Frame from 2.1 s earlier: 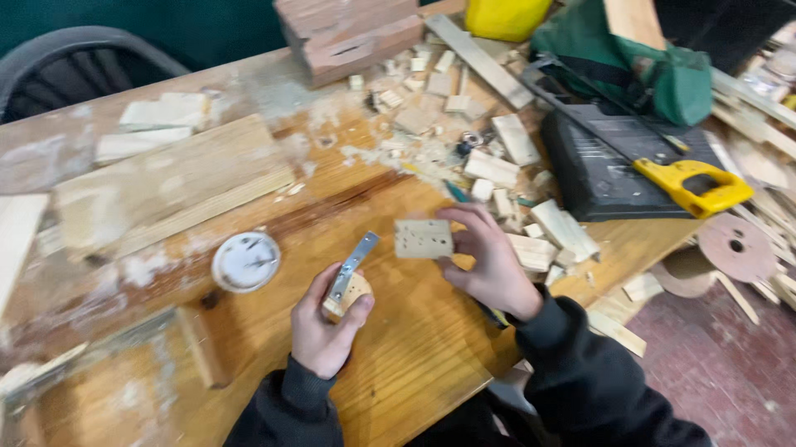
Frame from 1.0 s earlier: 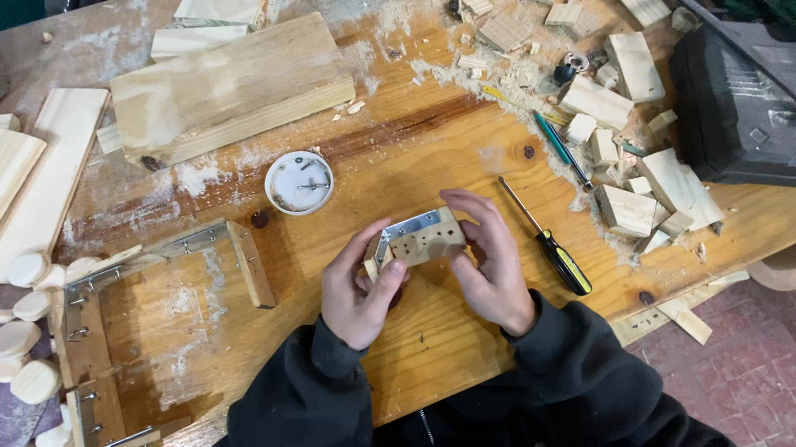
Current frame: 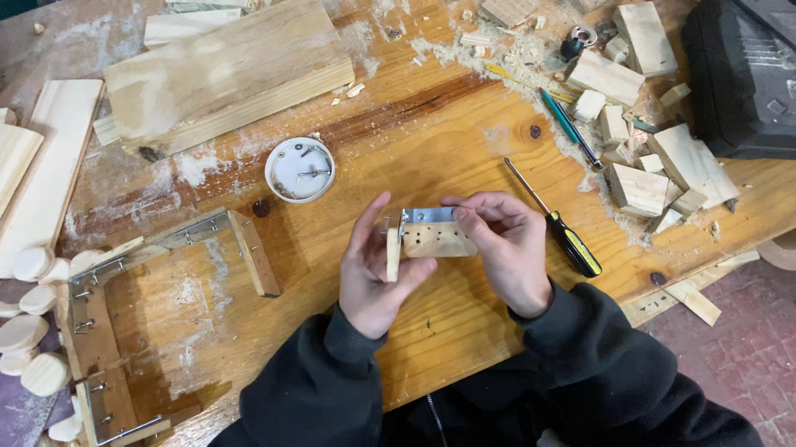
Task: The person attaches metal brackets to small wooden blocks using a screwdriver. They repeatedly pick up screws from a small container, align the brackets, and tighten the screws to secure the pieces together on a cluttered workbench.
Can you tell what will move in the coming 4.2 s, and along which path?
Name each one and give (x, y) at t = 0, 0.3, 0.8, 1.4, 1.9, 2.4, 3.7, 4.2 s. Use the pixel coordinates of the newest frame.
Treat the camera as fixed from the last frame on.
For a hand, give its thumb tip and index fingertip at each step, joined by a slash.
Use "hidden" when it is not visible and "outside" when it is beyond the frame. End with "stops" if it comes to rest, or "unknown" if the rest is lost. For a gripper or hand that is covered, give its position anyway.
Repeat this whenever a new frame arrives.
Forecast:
wooden block with metal angle bracket: (394, 250) (374, 252) (366, 251) (367, 246) (367, 248) (332, 242) (313, 254) (311, 250)
thin wooden block with drilled holes: (439, 235) (421, 243) (412, 244) (414, 241) (413, 242) (377, 227) (355, 225) (351, 222)
left hand: (429, 263)/(385, 196) (404, 231)/(386, 211) (391, 228)/(375, 215) (395, 225)/(381, 216) (394, 226)/(387, 218) (346, 216)/(351, 225) (324, 223)/(331, 229) (319, 221)/(327, 225)
right hand: (452, 211)/(453, 206) (433, 225)/(435, 219) (428, 233)/(428, 222) (429, 233)/(429, 222) (426, 233)/(427, 221) (494, 224)/(491, 213) (296, 197)/(286, 192) (292, 176)/(281, 172)

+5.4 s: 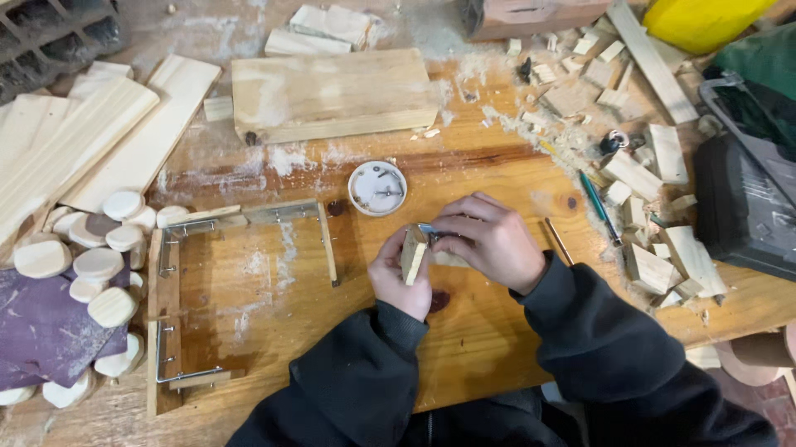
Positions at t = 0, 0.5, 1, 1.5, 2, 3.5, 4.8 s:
wooden block with metal angle bracket: (413, 253) (412, 253) (456, 254) (449, 274) (463, 271) (471, 258) (471, 260)
thin wooden block with drilled holes: (445, 251) (454, 251) (485, 242) (478, 261) (490, 253) (485, 215) (490, 216)
black and yellow screwdriver: (565, 252) (565, 252) (565, 252) (565, 252) (565, 252) (561, 287) (551, 289)
small metal screw: hidden (440, 237) (472, 232) (463, 256) (475, 253) (477, 231) (481, 233)
left hand: (431, 247)/(416, 228) (433, 237)/(425, 231) (478, 306)/(460, 228) (473, 308)/(468, 241) (490, 306)/(477, 241) (498, 279)/(470, 214) (499, 283)/(475, 212)
right hand: (429, 239)/(434, 230) (457, 244)/(454, 228) (487, 231)/(484, 218) (480, 253)/(475, 237) (523, 268)/(529, 251) (546, 297)/(540, 275) (536, 303)/(531, 281)

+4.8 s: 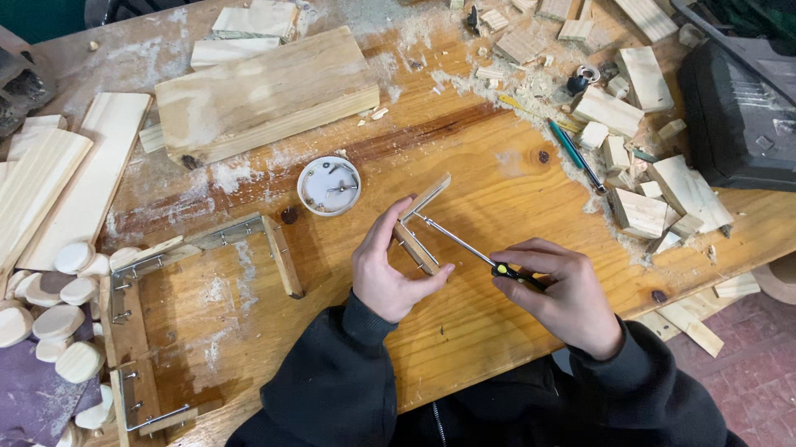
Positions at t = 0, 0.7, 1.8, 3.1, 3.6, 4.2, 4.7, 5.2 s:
black and yellow screwdriver: (496, 267) (481, 273) (481, 271) (485, 266) (483, 271) (483, 267) (476, 273) (474, 272)
right hand: (500, 279)/(490, 256) (482, 290)/(485, 272) (480, 290)/(491, 269) (482, 282)/(498, 271) (476, 282)/(493, 275) (478, 278)/(493, 268) (466, 293)/(481, 273) (472, 283)/(477, 277)

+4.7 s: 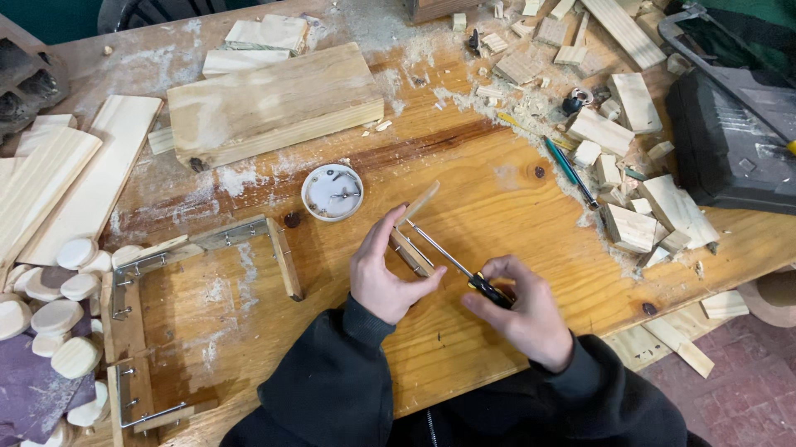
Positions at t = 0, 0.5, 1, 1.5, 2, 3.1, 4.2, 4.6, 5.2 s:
right hand: (465, 298)/(480, 279) (471, 287)/(476, 282) (475, 283)/(485, 276) (481, 284)/(489, 268) (473, 269)/(465, 300) (475, 288)/(491, 278) (478, 279)/(468, 267) (473, 288)/(472, 278) (475, 282)/(470, 260)

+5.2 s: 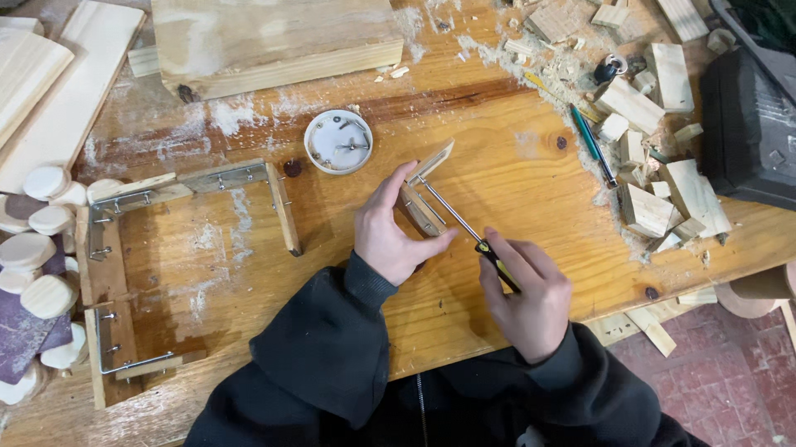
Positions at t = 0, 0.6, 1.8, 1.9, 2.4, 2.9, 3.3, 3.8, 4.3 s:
right hand: (488, 255)/(486, 231) (486, 252)/(473, 273) (483, 260)/(481, 246) (482, 257)/(491, 236) (491, 264)/(480, 247) (483, 257)/(488, 241) (490, 255)/(469, 246) (486, 254)/(485, 245) (490, 243)/(478, 271)

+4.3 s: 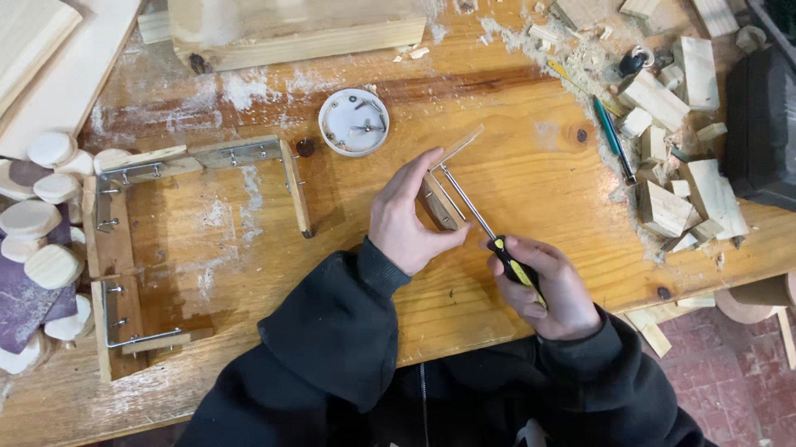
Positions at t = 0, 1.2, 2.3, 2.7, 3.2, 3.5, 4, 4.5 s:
black and yellow screwdriver: (496, 242) (500, 233) (494, 233) (489, 236) (501, 226) (506, 227) (499, 229) (490, 233)
right hand: (507, 232)/(493, 260) (502, 248)/(515, 237) (498, 245)/(501, 228) (489, 239)/(486, 266) (507, 237)/(509, 220) (509, 240)/(513, 222) (502, 239)/(506, 224) (496, 239)/(483, 238)

